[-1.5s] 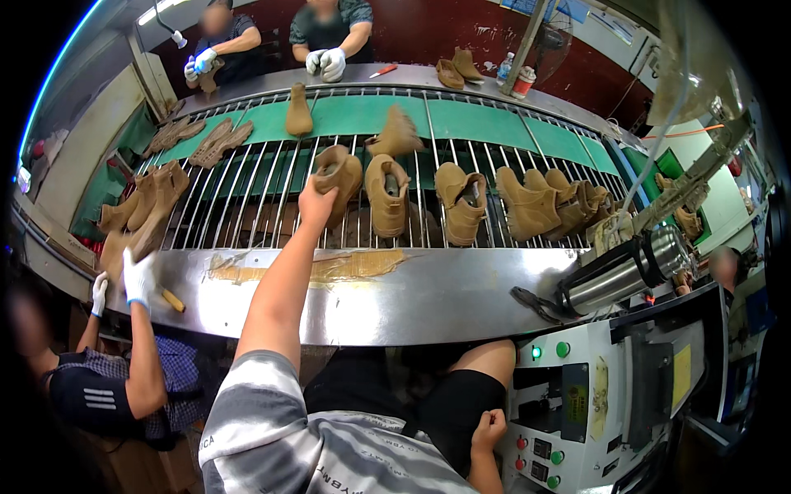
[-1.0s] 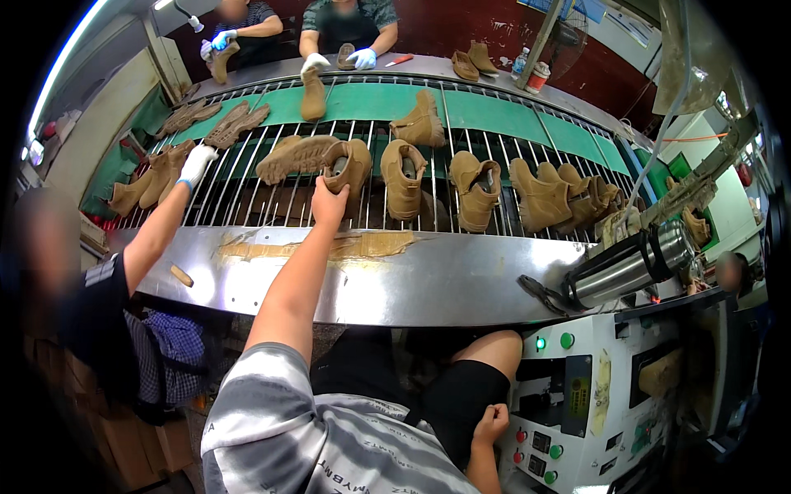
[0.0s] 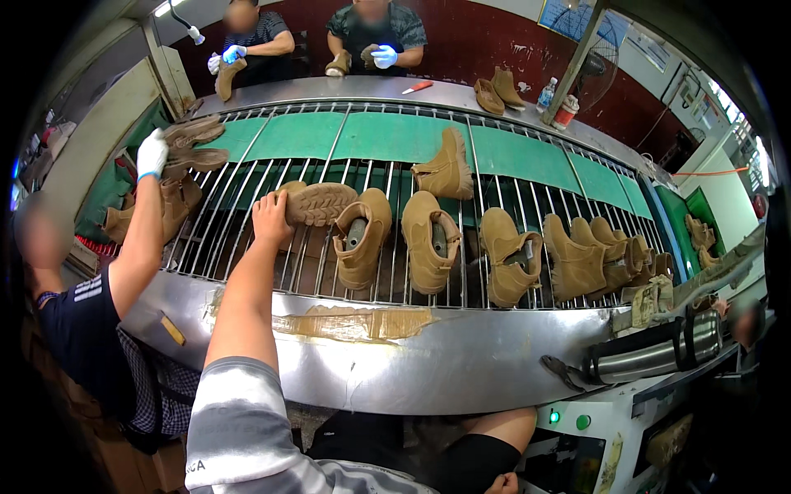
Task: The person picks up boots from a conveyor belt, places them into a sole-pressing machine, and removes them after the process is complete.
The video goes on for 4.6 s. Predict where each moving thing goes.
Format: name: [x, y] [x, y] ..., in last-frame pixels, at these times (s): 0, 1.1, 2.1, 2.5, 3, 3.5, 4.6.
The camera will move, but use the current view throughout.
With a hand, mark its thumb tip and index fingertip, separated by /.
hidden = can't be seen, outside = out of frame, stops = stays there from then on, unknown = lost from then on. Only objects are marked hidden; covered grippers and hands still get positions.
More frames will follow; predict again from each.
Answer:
tan suede boot: [316, 204] [538, 478] hidden outside stops
left hand: [287, 223]/[284, 191] [505, 481]/[525, 479] [459, 359]/[457, 360] [454, 357]/[452, 361] [455, 358]/[451, 361] [456, 361]/[453, 363] [516, 403]/[515, 399]
right hand: [500, 476]/[498, 479] outside/[543, 461] unknown

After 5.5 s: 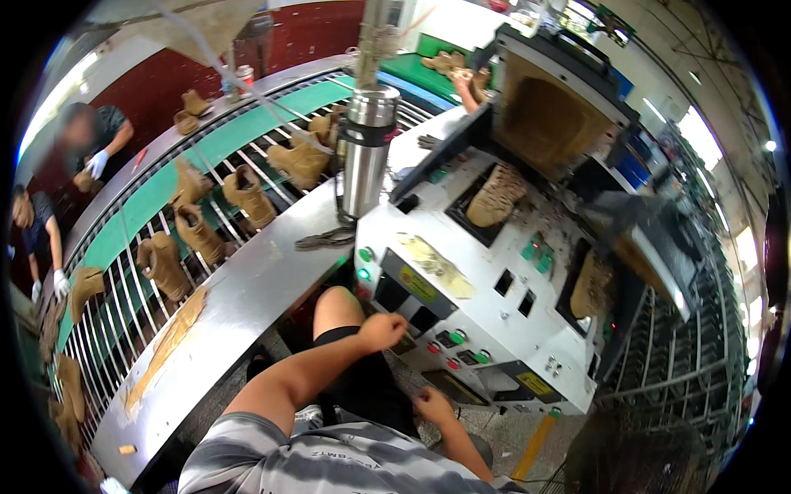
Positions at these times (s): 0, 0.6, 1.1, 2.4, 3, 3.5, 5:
tan suede boot: [496, 195] [508, 203] [526, 205] [149, 283] [154, 277] [156, 274] [164, 262]
tan suede boot: [189, 182] [189, 182] [189, 182] [189, 182] [187, 178] [197, 175] [379, 271]
left hand: [407, 328]/[408, 327] [244, 308]/[244, 313] [245, 308]/[244, 310] [156, 298]/[147, 300] [166, 286]/[152, 293] [172, 290]/[152, 291] [339, 300]/[352, 289]
right hand: [428, 394]/[431, 394] [491, 190]/[524, 180] [499, 230]/[544, 225] [241, 183]/[241, 176] [212, 159]/[219, 167] [221, 163]/[227, 165] [416, 308]/[406, 270]

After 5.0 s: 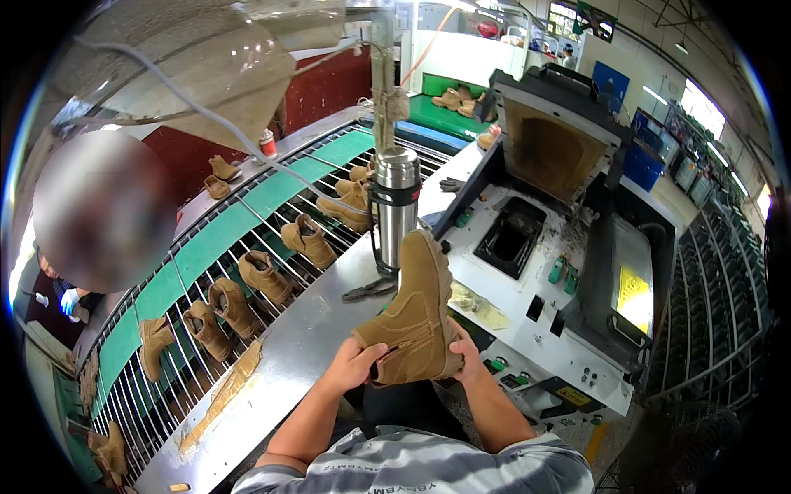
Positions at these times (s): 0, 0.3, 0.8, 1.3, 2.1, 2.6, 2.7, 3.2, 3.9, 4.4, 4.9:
tan suede boot: hidden hidden hidden [617, 292] [617, 292] [617, 292] [617, 292] [617, 292] [618, 339] [246, 387] [187, 350]
tan suede boot: [414, 319] [471, 280] [522, 218] [516, 228] [514, 226] [515, 228] [515, 228] [515, 228] hidden hidden hidden
left hand: [383, 347]/[392, 336] [387, 339]/[388, 340] [319, 355]/[320, 357] [319, 355]/[318, 357] [308, 350]/[311, 351] [377, 313]/[385, 313] [385, 305]/[395, 305] [319, 352]/[329, 351] [383, 388]/[393, 376] [243, 413]/[245, 392] [197, 355]/[187, 353]
right hand: [450, 345]/[438, 313] [496, 314]/[517, 272] [528, 214]/[558, 199] [508, 226]/[532, 223] [495, 238]/[512, 225] [566, 292]/[579, 282] [588, 302]/[606, 292] [619, 296]/[638, 281] [576, 361]/[588, 352] [313, 439]/[299, 410] [383, 389]/[382, 387]

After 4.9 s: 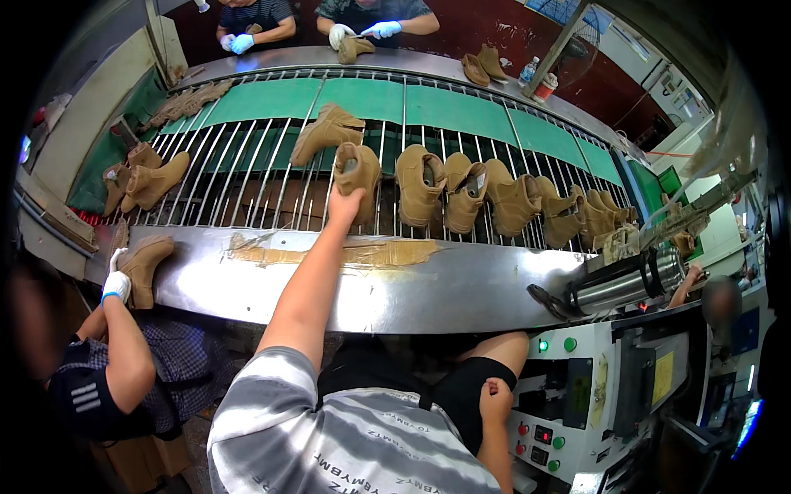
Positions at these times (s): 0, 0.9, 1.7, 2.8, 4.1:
tan suede boot: [356, 177] [387, 182] stops
tan suede boot: [326, 132] [334, 132] [489, 387] [632, 478] [628, 480]
left hand: [362, 192]/[351, 179] [309, 156]/[296, 140] [491, 306]/[496, 296] [517, 410]/[514, 405] [488, 346]/[495, 354]
right hand: [487, 384]/[489, 382] [486, 379]/[487, 380] [518, 388]/[471, 375] [641, 476]/[654, 481] [496, 441]/[498, 440]

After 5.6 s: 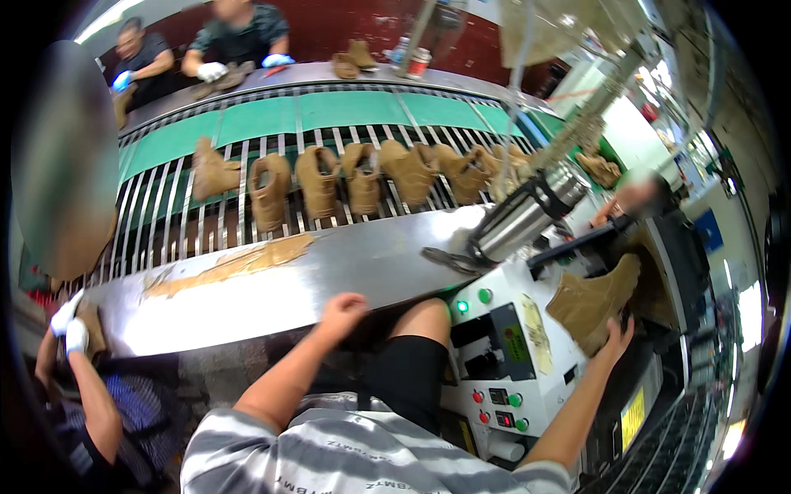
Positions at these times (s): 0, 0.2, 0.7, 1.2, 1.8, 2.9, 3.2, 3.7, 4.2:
tan suede boot: [595, 304] [480, 313] [186, 242] [172, 209] [182, 207] stops
tan suede boot: [213, 173] [213, 173] [213, 173] [213, 173] [218, 171] [555, 333] [616, 307] [593, 303] [598, 299]
left hand: [358, 309]/[363, 303] [400, 334]/[421, 310] [167, 275]/[171, 261] [171, 217]/[159, 209] [209, 171]/[205, 172] [359, 298]/[352, 308] [350, 286]/[343, 298] [344, 290]/[336, 302] [347, 283]/[339, 295]
right hand: [610, 319]/[627, 312] [481, 360]/[526, 335] [329, 362]/[327, 341] [408, 352]/[409, 346] [418, 342]/[419, 343] [575, 340]/[577, 332] [626, 289]/[647, 294] [600, 289]/[613, 298] [586, 295]/[602, 289]

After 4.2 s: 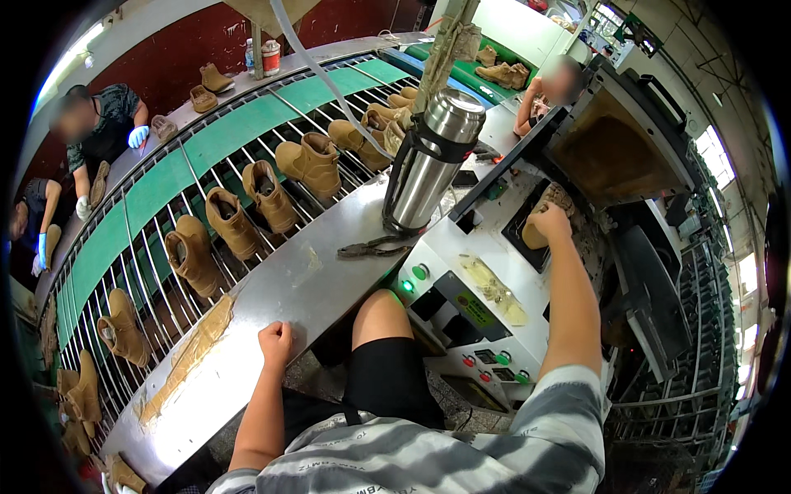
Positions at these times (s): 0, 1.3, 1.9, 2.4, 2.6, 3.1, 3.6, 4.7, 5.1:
tan suede boot: hidden [625, 312] [635, 308] [575, 353] [427, 347] [209, 378] [170, 291] [174, 281] [174, 281]
left hand: [286, 322]/[286, 336] [412, 288]/[408, 276] [298, 310]/[297, 314] [417, 367]/[415, 329] [346, 385]/[371, 337] [198, 411]/[195, 390] [175, 299]/[165, 299] [256, 307]/[249, 300] [254, 309]/[248, 306]
right hand: [532, 219]/[548, 204] [608, 337]/[628, 332] [619, 327]/[646, 323] [522, 370]/[532, 354] [457, 397]/[466, 372] [546, 337]/[548, 334] stops

